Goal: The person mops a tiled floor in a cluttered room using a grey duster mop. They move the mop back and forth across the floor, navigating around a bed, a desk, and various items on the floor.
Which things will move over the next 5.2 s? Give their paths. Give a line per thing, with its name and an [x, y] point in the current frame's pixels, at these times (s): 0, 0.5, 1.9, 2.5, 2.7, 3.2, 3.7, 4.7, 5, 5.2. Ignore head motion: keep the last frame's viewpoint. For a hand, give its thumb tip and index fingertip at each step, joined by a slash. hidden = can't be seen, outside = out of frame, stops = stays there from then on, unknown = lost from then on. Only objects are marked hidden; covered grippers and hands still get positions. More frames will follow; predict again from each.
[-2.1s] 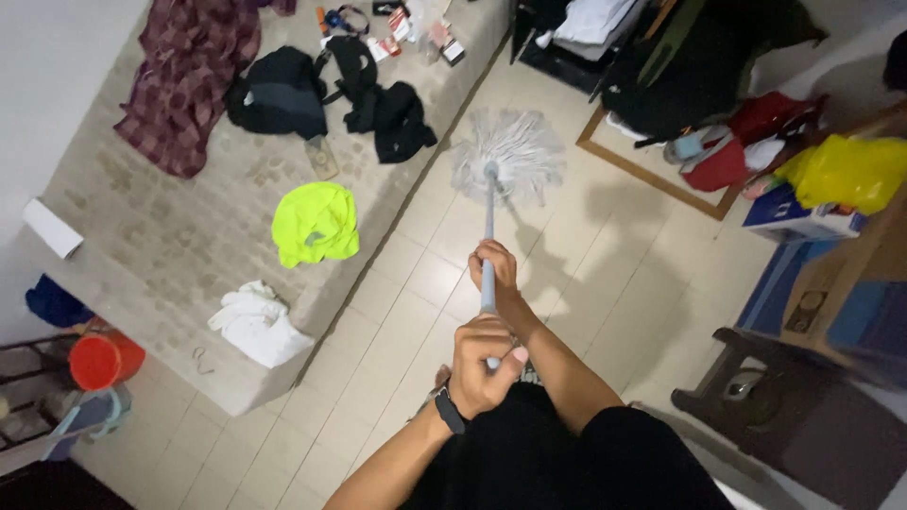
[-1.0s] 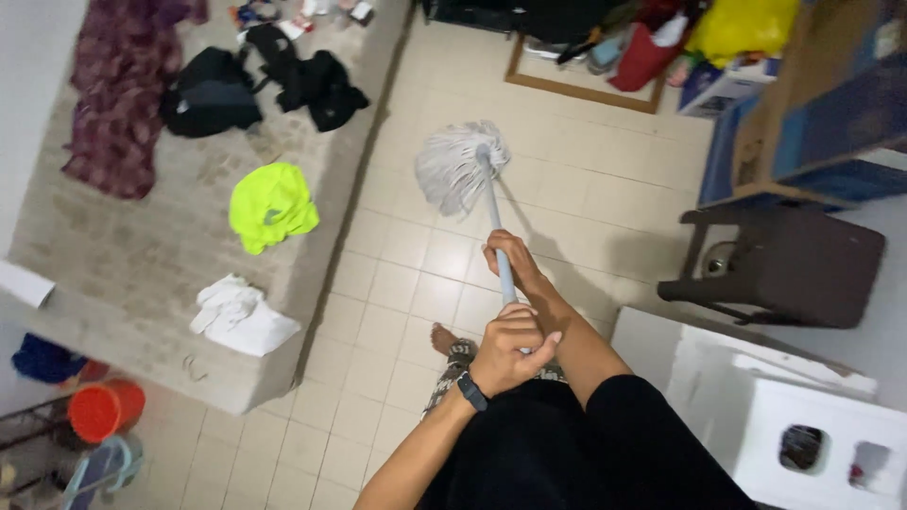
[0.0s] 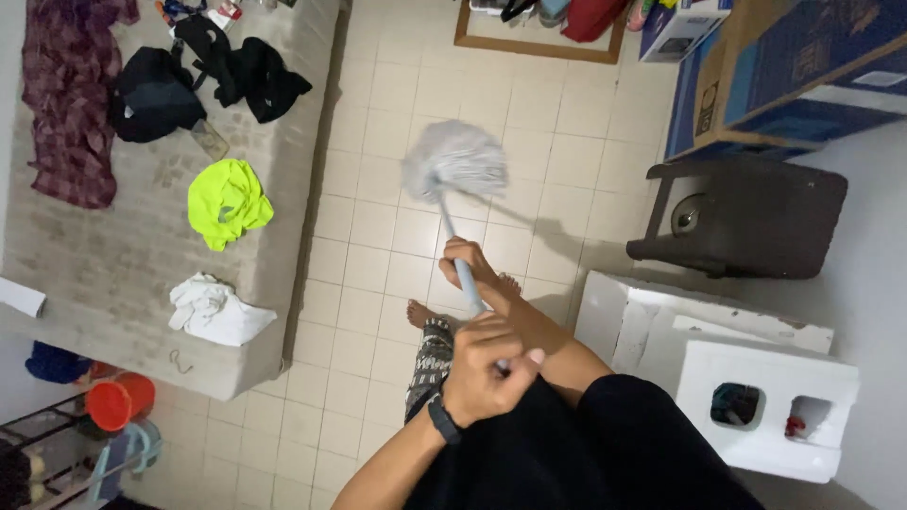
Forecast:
grey string mop: [441, 195] [512, 261] [486, 329] [584, 328] [558, 325] [440, 328] [378, 333] [314, 441] [409, 478] [397, 508]
left hand: [539, 346]/[501, 377] [500, 447]/[456, 450] [404, 473]/[386, 504] [461, 432]/[449, 463] [417, 446]/[420, 482] outside outside outside outside outside
right hand: [446, 259]/[456, 272] [485, 310]/[484, 323] [450, 334]/[455, 351] [502, 331]/[504, 355] [477, 330]/[482, 350] [427, 363]/[442, 378] [380, 352]/[387, 371] [334, 428]/[335, 448] [406, 444]/[407, 463] [390, 470]/[393, 490]

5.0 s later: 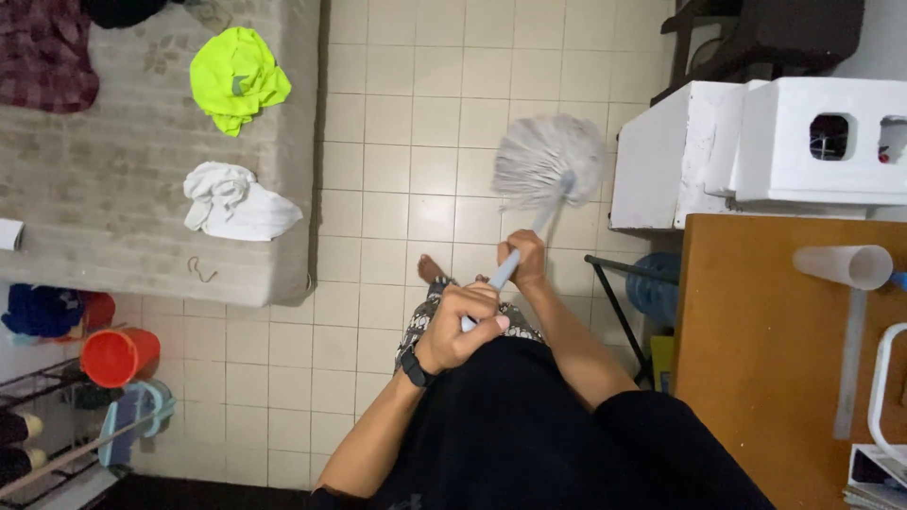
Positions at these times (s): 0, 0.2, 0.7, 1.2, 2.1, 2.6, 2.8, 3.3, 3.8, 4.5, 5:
grey string mop: [557, 197] [550, 229] [306, 269] [299, 333] [388, 354] [304, 419] [364, 431] [397, 458] outside outside outside
left hand: [511, 315]/[472, 337] [481, 341]/[446, 369] [246, 458]/[250, 489] outside outside outside outside outside outside outside outside
right hand: [507, 242]/[513, 258] [496, 268]/[505, 285] [331, 319]/[336, 329] [322, 367]/[331, 377] [380, 382]/[389, 395] [333, 435]/[346, 443] [359, 439]/[367, 451] [368, 442]/[372, 453] [336, 509]/outside outside outside

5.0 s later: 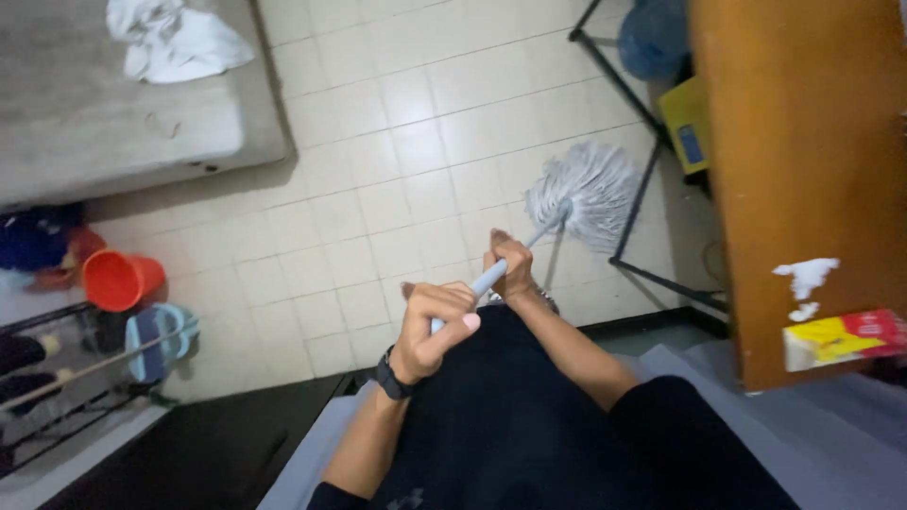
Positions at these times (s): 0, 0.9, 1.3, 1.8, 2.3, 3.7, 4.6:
grey string mop: [554, 220] [126, 340] [43, 330] outside outside [47, 334] [103, 314]
left hand: [484, 313]/[450, 349] [112, 436]/[146, 472] [38, 377]/[79, 402] outside outside [55, 289]/[102, 296] outside/[13, 237]
right hand: [492, 249]/[499, 265] [228, 338]/[227, 336] [172, 315]/[168, 315] [61, 283]/[63, 280] [71, 301]/[80, 295] [169, 308]/[179, 292] [231, 276]/[214, 250]

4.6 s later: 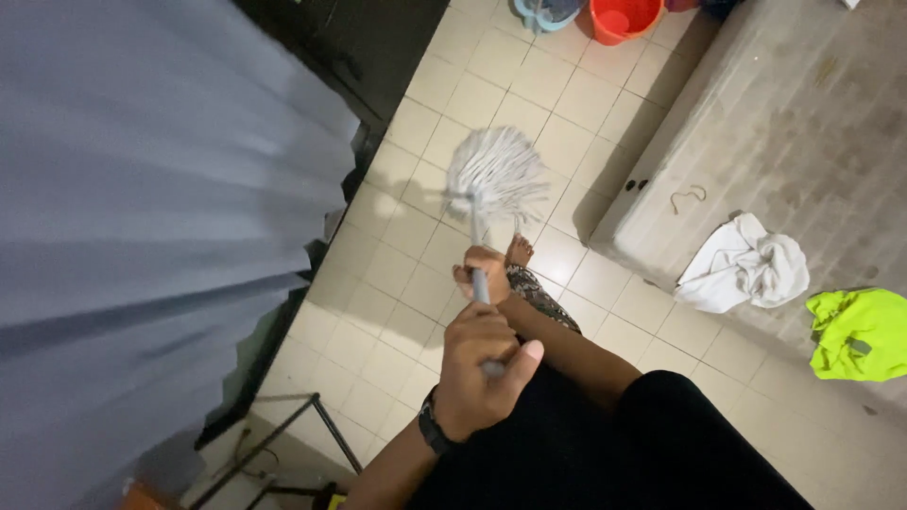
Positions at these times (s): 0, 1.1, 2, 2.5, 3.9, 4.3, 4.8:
grey string mop: [476, 217] [445, 98] outside outside [466, 78] [436, 159] [444, 230]
left hand: [539, 339]/[495, 379] [464, 168]/[461, 225] [398, 1]/[380, 46] [371, 5]/[367, 27] [451, 198]/[419, 229] [375, 267]/[356, 307] [411, 374]/[387, 396]
right hand: [461, 261]/[486, 276] [428, 191]/[447, 197] [416, 66]/[423, 71] [402, 15]/[409, 17] [447, 157]/[453, 165] [402, 213]/[412, 232] [416, 273]/[425, 283]

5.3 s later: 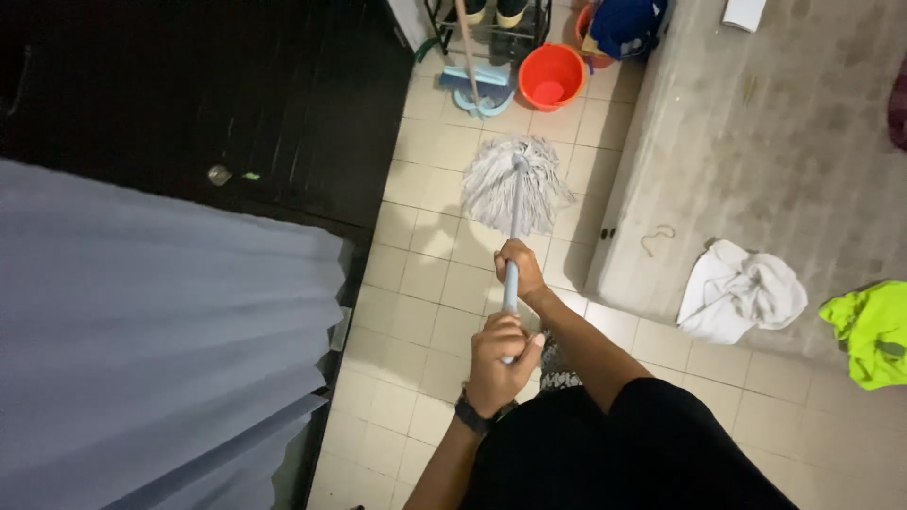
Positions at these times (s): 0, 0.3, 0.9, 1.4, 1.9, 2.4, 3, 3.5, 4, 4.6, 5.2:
grey string mop: [517, 191] [580, 203] [675, 80] [658, 102] [587, 274] [460, 465] [484, 428] outside [432, 361] [394, 350] [394, 226]
left hand: [542, 333]/[525, 366] [613, 317]/[566, 346] [670, 201]/[655, 231] [649, 223]/[653, 247] [573, 419]/[555, 467] outside outside outside outside [474, 376]/[473, 427] [469, 319]/[475, 358]
right hand: [494, 252]/[509, 267] [533, 263]/[544, 282] [609, 157]/[613, 176] [595, 177]/[602, 191] [531, 298]/[545, 316] [435, 464]/[454, 474] [480, 438]/[485, 444] outside [448, 390]/[459, 389] [424, 351]/[442, 349] [427, 276]/[436, 275]

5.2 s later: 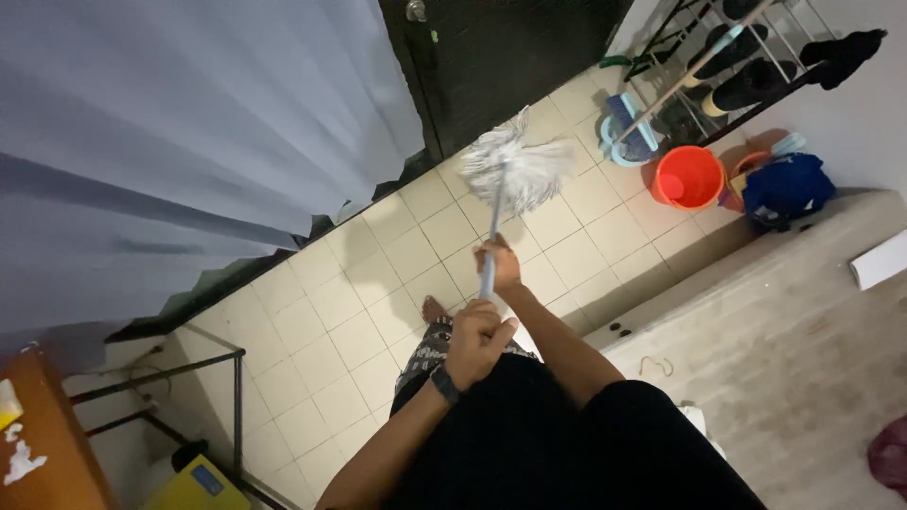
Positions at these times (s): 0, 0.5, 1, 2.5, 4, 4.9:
grey string mop: [500, 188] [487, 210] [467, 231] [494, 429] outside [364, 453]
left hand: [518, 317]/[493, 348] [535, 360]/[503, 380] [451, 380]/[434, 417] outside outside outside
right hand: [473, 243]/[480, 248] [483, 277]/[486, 277] [455, 286]/[464, 275] [464, 448]/[471, 455] outside [413, 437]/[418, 437]

